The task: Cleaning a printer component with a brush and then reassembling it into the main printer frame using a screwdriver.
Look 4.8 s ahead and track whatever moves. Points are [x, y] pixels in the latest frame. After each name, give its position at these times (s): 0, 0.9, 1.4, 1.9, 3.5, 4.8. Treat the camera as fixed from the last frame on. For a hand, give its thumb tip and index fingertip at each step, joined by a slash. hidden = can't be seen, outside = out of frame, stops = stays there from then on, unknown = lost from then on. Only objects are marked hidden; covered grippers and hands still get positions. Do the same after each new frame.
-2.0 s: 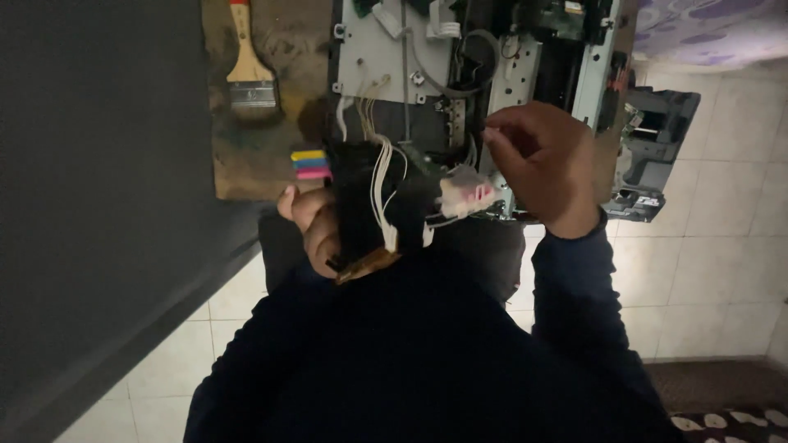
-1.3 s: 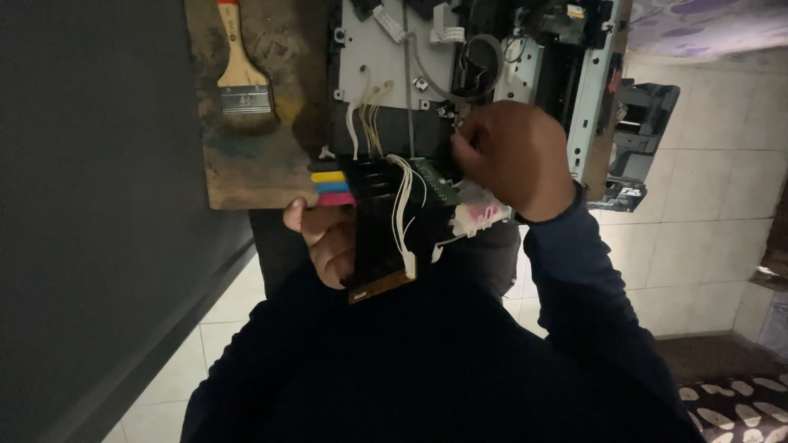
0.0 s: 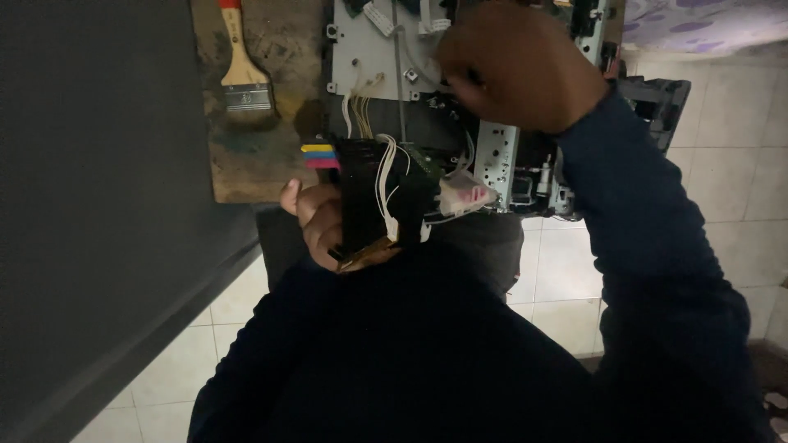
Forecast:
left hand: [358, 225]/[357, 215] [366, 221]/[356, 214] [296, 182]/[301, 219] [301, 184]/[304, 216] [306, 186]/[306, 218] [344, 208]/[343, 215]
right hand: [453, 66]/[462, 82] [453, 109]/[449, 103] [478, 94]/[469, 80] [461, 90]/[462, 87] [459, 113]/[454, 105] [456, 96]/[463, 107]

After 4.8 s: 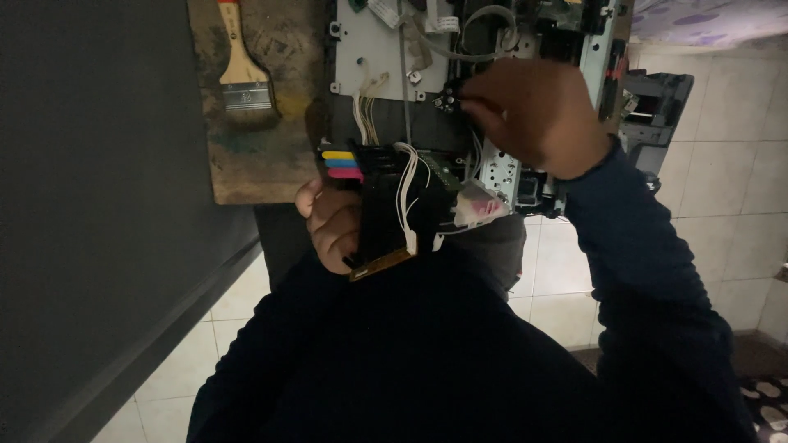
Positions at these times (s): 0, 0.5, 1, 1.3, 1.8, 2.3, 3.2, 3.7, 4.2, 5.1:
left hand: [351, 212]/[348, 218] [311, 188]/[311, 220] [312, 180]/[309, 223] stops
right hand: [464, 99]/[471, 110] [441, 117]/[445, 109] [448, 111]/[450, 115] [454, 104]/[441, 99] [488, 91]/[479, 74] [478, 105]/[470, 85] [473, 105]/[449, 89] [463, 95]/[450, 87] [469, 86]/[471, 103] [465, 82]/[472, 103]

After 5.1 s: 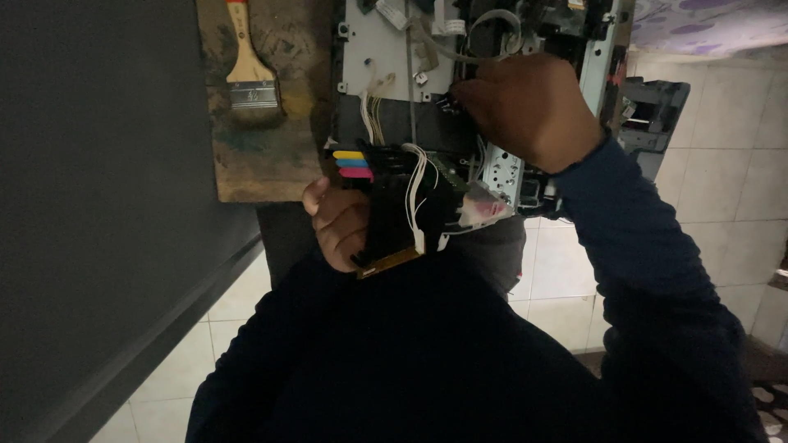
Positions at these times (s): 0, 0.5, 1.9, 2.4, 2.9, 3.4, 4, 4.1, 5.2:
black ink cartridge holder with circuit board: [412, 206] [413, 207] [410, 204] [410, 203] [412, 206] [414, 204] [414, 204] [414, 204] [397, 170]
left hand: [319, 182]/[314, 224] [319, 184]/[314, 222] [320, 181]/[315, 220] [319, 182]/[315, 221] [323, 184]/[315, 227] [321, 178]/[316, 221] [323, 183]/[314, 224] [323, 183]/[314, 225] [437, 205]/[366, 171]
right hand: [470, 88]/[476, 109] [461, 95]/[470, 108] [472, 88]/[464, 100] [503, 87]/[510, 94] [485, 110]/[469, 119] [474, 138]/[466, 135] [484, 117]/[459, 113] [482, 121]/[460, 121] [579, 165]/[582, 173]

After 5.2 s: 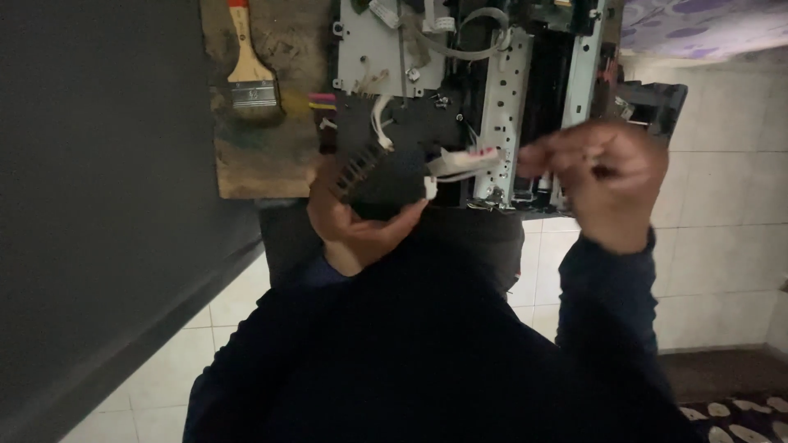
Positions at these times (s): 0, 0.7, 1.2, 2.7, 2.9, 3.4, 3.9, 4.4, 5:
black ink cartridge holder with circuit board: [382, 154] [365, 130] [362, 127] [363, 129] [360, 129] [357, 126] stops
black and red multi-bit screwdriver: [608, 76] [608, 76] [608, 76] [608, 76] [608, 76] [608, 76] [592, 80] [733, 132] [697, 150]
small silver screw: hidden [431, 177] [423, 182] [419, 175] [419, 173] [406, 162] stops
left hand: [422, 191]/[350, 154] [406, 172]/[346, 144] [401, 169]/[342, 136] [403, 170]/[340, 139] [405, 171]/[339, 137] [399, 174]/[340, 146] [395, 168]/[333, 148] [395, 166]/[328, 140] [394, 168]/[335, 173]
right hand: [555, 141]/[557, 149] [439, 185]/[433, 178] [425, 177]/[425, 171] [427, 179]/[425, 170] [429, 176]/[427, 165] [677, 107]/[657, 76] [611, 121]/[598, 105] [734, 142]/[756, 112] [724, 138]/[737, 114]

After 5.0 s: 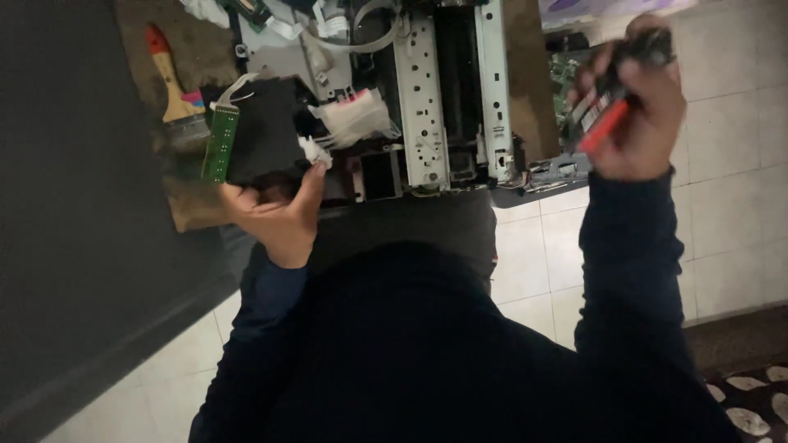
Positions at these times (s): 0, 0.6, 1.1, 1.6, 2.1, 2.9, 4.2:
black and red multi-bit screwdriver: [619, 89] [553, 94] [543, 95] [591, 61] [567, 71] [592, 95] [429, 179]
left hand: [319, 168]/[259, 183] [314, 161]/[254, 159] [313, 161]/[256, 160] [316, 160]/[258, 163] [316, 160]/[256, 162] [323, 166]/[263, 166] [333, 169]/[264, 148]
right hand: [626, 67]/[636, 40] [548, 111]/[569, 97] [537, 99]/[541, 94] [683, 54]/[686, 48] [638, 43]/[631, 45] [623, 78]/[615, 38] [444, 200]/[394, 156]

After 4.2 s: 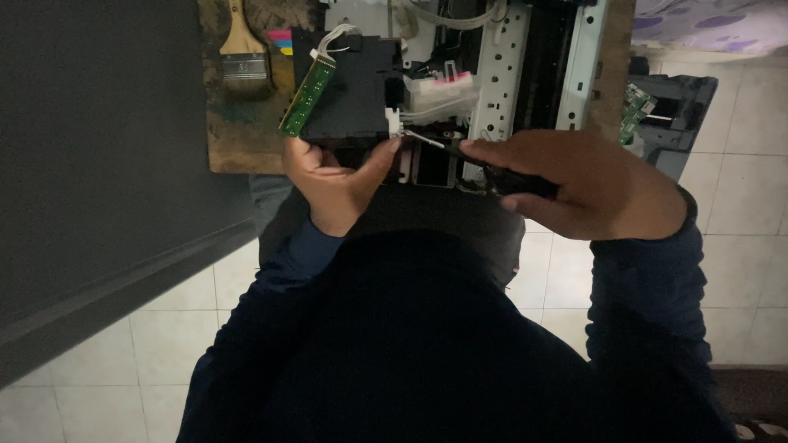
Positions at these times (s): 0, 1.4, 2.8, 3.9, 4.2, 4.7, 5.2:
black and red multi-bit screwdriver: [517, 177] [516, 179] [516, 155] [527, 155] stops
right hand: [510, 201]/[470, 145] [504, 201]/[466, 147] [517, 171]/[467, 146] [510, 192]/[525, 136] [512, 181]/[511, 144] [514, 182]/[525, 148] [523, 175]/[531, 150]

